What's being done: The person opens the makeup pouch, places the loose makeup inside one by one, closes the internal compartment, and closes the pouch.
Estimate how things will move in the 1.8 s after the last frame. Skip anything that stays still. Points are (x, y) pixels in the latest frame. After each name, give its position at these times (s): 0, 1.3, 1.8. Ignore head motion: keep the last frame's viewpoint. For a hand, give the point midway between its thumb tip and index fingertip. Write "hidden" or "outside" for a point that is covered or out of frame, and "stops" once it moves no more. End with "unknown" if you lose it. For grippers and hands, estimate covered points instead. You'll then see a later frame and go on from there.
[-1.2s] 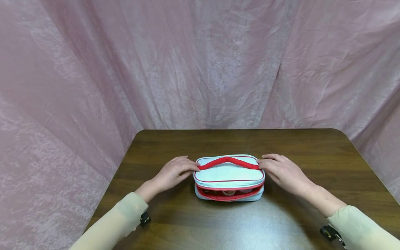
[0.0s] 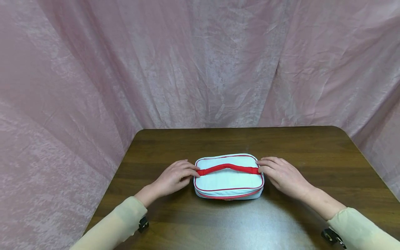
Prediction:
left hand: (194, 177) (225, 166) unknown
right hand: (259, 171) (256, 153) unknown

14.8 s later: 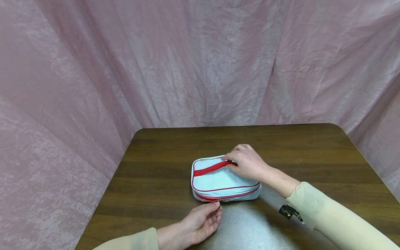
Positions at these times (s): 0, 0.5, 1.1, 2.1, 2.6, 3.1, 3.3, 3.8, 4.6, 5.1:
left hand: (218, 203) (215, 205) (212, 205) (209, 204) (199, 201) (188, 194) (186, 190) (183, 183) (182, 172) unknown

